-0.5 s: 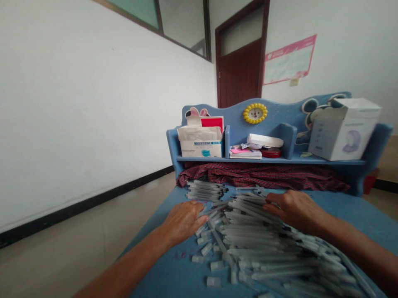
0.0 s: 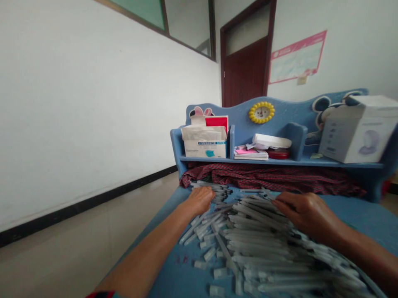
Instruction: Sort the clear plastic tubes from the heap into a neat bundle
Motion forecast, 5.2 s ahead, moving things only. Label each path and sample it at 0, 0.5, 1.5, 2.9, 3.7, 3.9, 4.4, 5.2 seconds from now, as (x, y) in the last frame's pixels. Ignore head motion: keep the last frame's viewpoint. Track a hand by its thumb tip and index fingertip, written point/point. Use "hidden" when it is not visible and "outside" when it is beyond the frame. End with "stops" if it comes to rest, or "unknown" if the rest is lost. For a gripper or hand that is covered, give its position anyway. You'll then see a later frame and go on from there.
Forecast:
left hand: (208, 200)/(211, 202) (208, 200)/(209, 204) (244, 223)/(243, 226) (247, 221)/(248, 223) (247, 220)/(248, 222) (247, 221)/(248, 221) (247, 220)/(250, 220) (247, 223)/(250, 223)
right hand: (273, 202)/(278, 211) (281, 202)/(287, 213) (270, 218)/(289, 238) (268, 223)/(272, 227) (267, 223)/(266, 214) (269, 215)/(275, 227) (267, 224)/(265, 214) (274, 218)/(277, 216)

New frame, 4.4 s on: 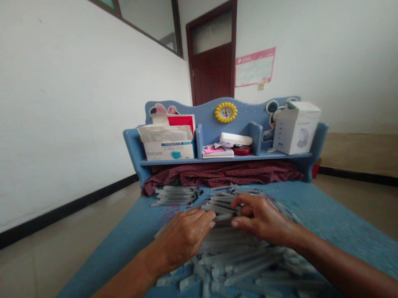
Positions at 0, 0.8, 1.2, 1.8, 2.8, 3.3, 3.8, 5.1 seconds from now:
clear plastic pen tube: (222, 220) (222, 220) (203, 213) (193, 202) (223, 228) (229, 278) (170, 231) (176, 201)
small black pen tip: hidden (239, 211) (249, 192) hidden hidden hidden hidden hidden
left hand: (212, 224)/(216, 223) (213, 227)/(217, 226) (204, 216)/(208, 215) (195, 202)/(198, 200) (219, 239)/(222, 239) (206, 280)/(196, 281) (166, 239)/(157, 258) (176, 207)/(178, 211)
right hand: (232, 223)/(230, 214) (237, 216)/(240, 213) (245, 198)/(249, 195) (265, 198)/(262, 200) (234, 238)/(233, 237) (255, 276)/(268, 286) unknown

